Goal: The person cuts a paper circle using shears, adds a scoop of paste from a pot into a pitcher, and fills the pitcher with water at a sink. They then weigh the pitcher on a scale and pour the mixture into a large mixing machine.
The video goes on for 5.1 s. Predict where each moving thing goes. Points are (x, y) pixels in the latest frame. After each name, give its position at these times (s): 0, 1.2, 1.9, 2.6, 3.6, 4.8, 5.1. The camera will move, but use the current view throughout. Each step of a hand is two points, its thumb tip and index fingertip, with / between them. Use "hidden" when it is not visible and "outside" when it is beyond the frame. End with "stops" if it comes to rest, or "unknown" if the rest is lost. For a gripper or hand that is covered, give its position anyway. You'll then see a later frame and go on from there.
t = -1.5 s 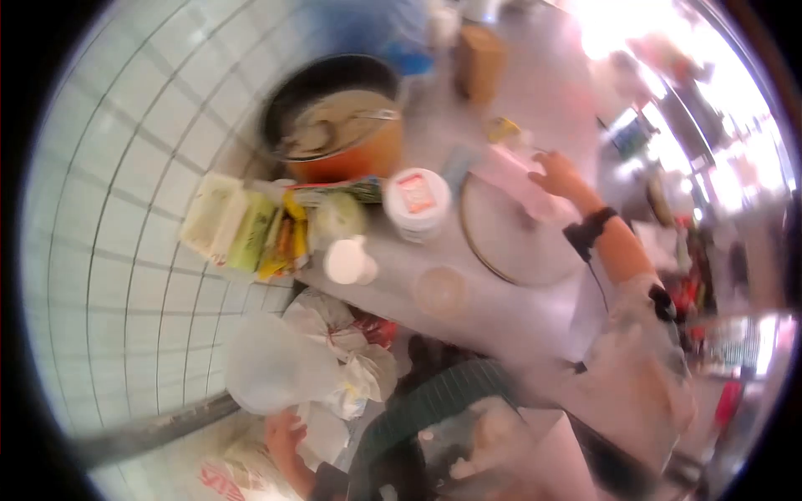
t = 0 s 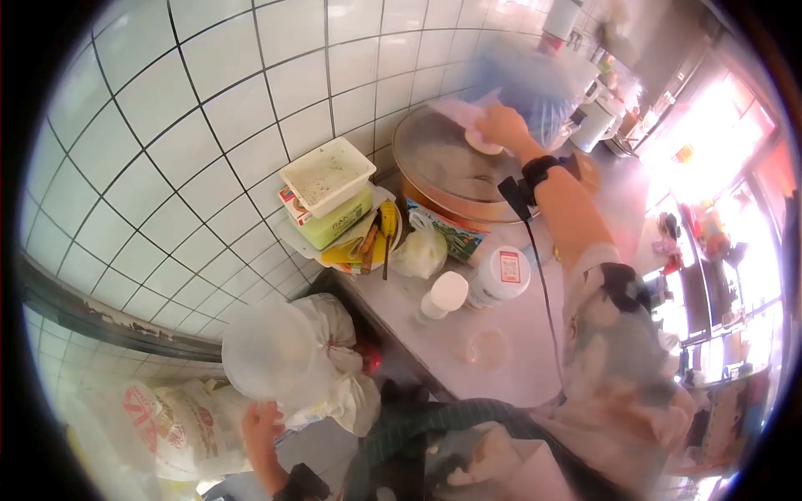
translucent plastic pitcher: (278, 356) hidden (694, 352) (705, 291) (737, 287) (731, 284) (733, 281)
round pot lid with pink cloth: (466, 157) (662, 300) hidden hidden hidden hidden hidden
metal faucet handle: hidden hidden hidden hidden (742, 264) (726, 283) (725, 283)
left hand: (270, 400)/(268, 400) (645, 450)/(626, 441) (706, 333)/(698, 334) (708, 286)/(703, 286) (722, 254)/(721, 256) (724, 285)/(722, 285) (723, 285)/(720, 283)
right hand: (478, 120)/(487, 119) (659, 407)/(657, 403) (677, 398)/(672, 394) (704, 301)/(698, 296) (739, 286)/(737, 288) stops

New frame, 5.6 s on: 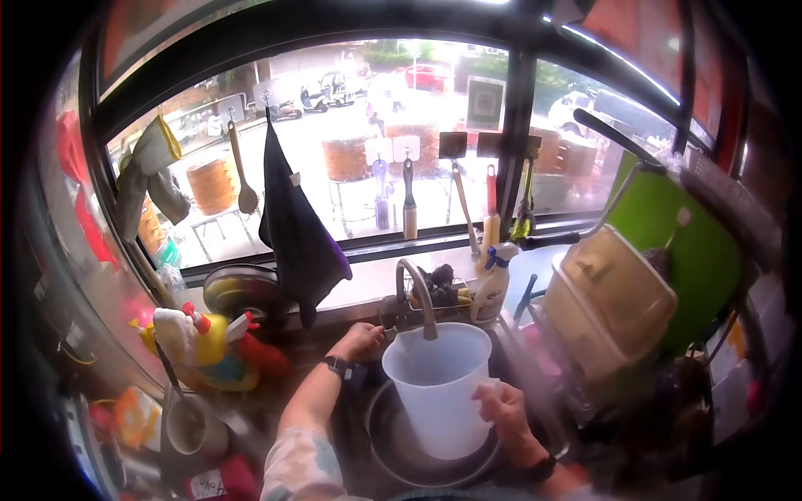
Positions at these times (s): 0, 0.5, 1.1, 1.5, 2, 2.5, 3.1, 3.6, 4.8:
translucent plastic pitcher: (440, 388) (435, 402) (427, 400) (423, 396) (425, 397) (423, 397) (424, 398) (423, 397) (443, 405)
left hand: (381, 323)/(382, 338) (389, 369)/(394, 383) (384, 378)/(385, 388) (382, 377)/(382, 388) (383, 379)/(382, 392) (381, 380)/(378, 394) (382, 380)/(380, 395) (382, 381)/(382, 394) (397, 376)/(393, 383)
right hand: (483, 384)/(477, 395) (467, 401)/(463, 408) (472, 405)/(467, 411) (469, 404)/(463, 411) (472, 402)/(465, 412) (471, 401)/(465, 411) (473, 401)/(466, 412) (473, 400)/(466, 410) (475, 409)/(468, 395)

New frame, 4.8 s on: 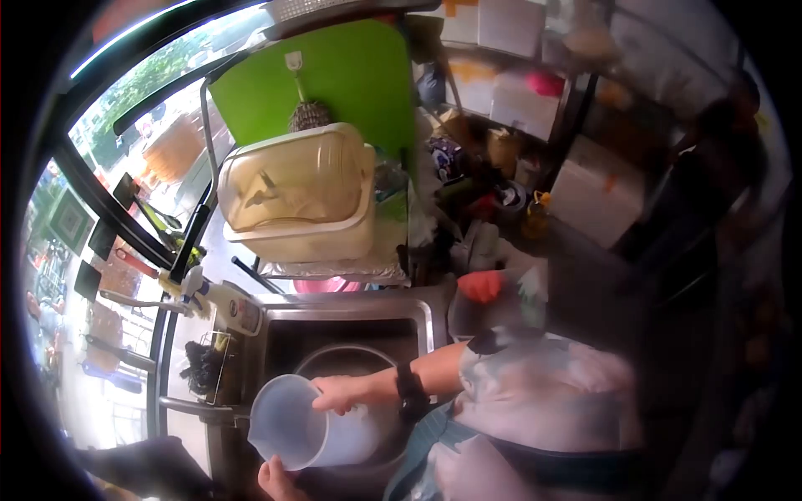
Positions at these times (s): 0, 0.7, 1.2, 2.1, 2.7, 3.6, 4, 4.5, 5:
translucent plastic pitcher: (311, 426) (298, 432) (297, 434) (287, 428) (287, 426) (284, 422) (287, 425) (290, 424) (316, 416)
left hand: (271, 454)/(279, 457) (271, 467)/(278, 466) (271, 465)/(281, 468) (229, 429)/(223, 424) (226, 431)/(222, 422) (229, 431)/(221, 422) (227, 434)/(218, 424) (240, 438)/(224, 420) (287, 451)/(305, 459)
right hand: (321, 407)/(309, 399) (305, 410)/(296, 392) (301, 412)/(292, 395) (296, 405)/(287, 390) (297, 401)/(284, 389) (294, 396)/(287, 378) (294, 400)/(287, 383) (295, 398)/(286, 384) (328, 385)/(317, 376)

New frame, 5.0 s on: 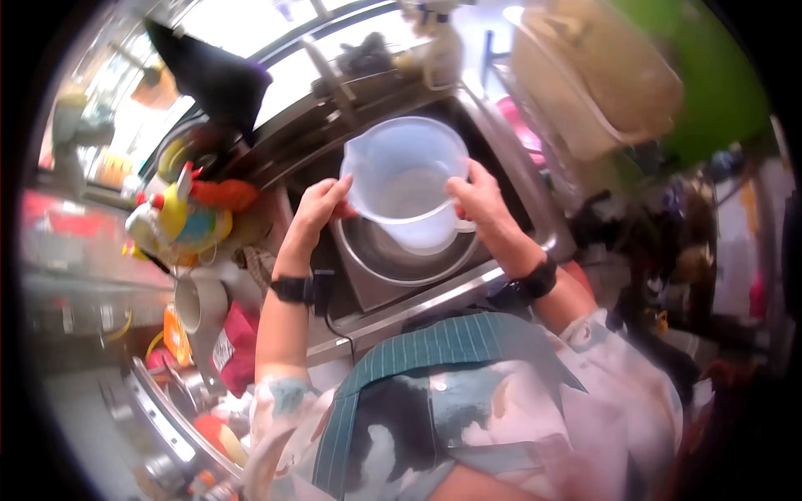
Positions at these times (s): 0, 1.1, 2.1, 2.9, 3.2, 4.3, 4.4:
translucent plastic pitcher: (407, 183) (440, 241) (373, 150) (377, 139) (372, 142) (587, 413) (590, 436)
left hand: (348, 173)/(349, 195) (373, 196)/(380, 218) (292, 172)/(298, 179) (326, 106)/(328, 116) (324, 105)/(325, 107) (574, 372)/(567, 369) (589, 395)/(584, 395)
right hand: (451, 179)/(449, 164) (508, 256)/(512, 228) (411, 140)/(413, 125) (414, 132)/(421, 114) (410, 138)/(417, 121) (597, 447)/(620, 421) (593, 469)/(612, 450)

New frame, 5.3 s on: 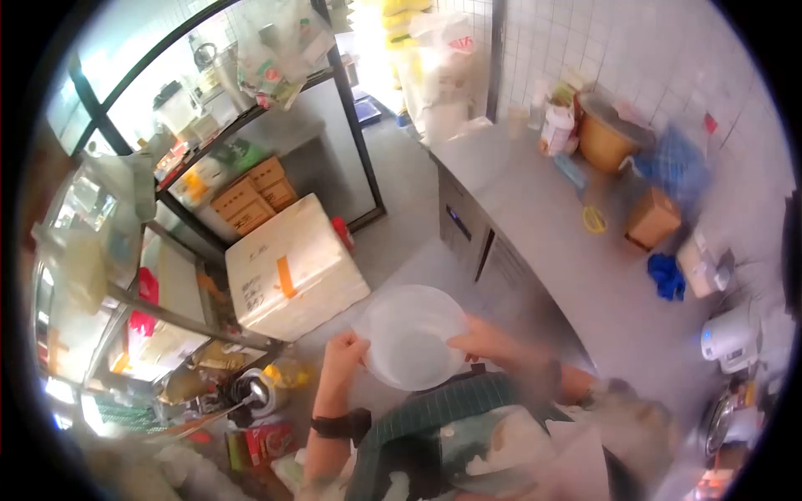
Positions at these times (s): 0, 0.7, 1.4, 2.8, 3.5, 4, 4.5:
translucent plastic pitcher: (414, 338) (381, 154) (410, 89) (353, 74) (350, 92) (359, 103) (358, 98)
left hand: (367, 340)/(361, 348) (352, 140)/(349, 143) (395, 80)/(392, 82) (319, 87)/(321, 88) (317, 94)/(318, 97) (318, 85)/(319, 86) (319, 85)/(319, 87)
right hand: (456, 338)/(448, 319) (408, 146)/(406, 144) (422, 91)/(427, 91) (357, 68)/(359, 71) (353, 90)/(357, 91) (367, 100)/(370, 102) (363, 104)/(365, 108)

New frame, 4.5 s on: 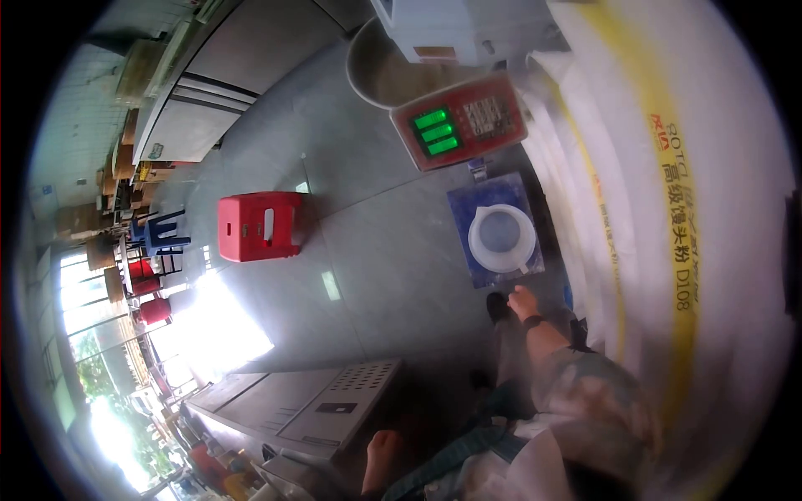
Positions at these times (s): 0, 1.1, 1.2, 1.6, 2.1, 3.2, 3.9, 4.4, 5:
left hand: (394, 431)/(395, 430) (397, 464)/(402, 465) (403, 473)/(407, 473) (445, 494)/(450, 493) (519, 490)/(525, 485) outside outside outside outside
right hand: (511, 290)/(513, 284) (509, 296)/(510, 290) (510, 294)/(511, 288) (490, 342)/(496, 344) (419, 409)/(416, 400) outside outside outside outside

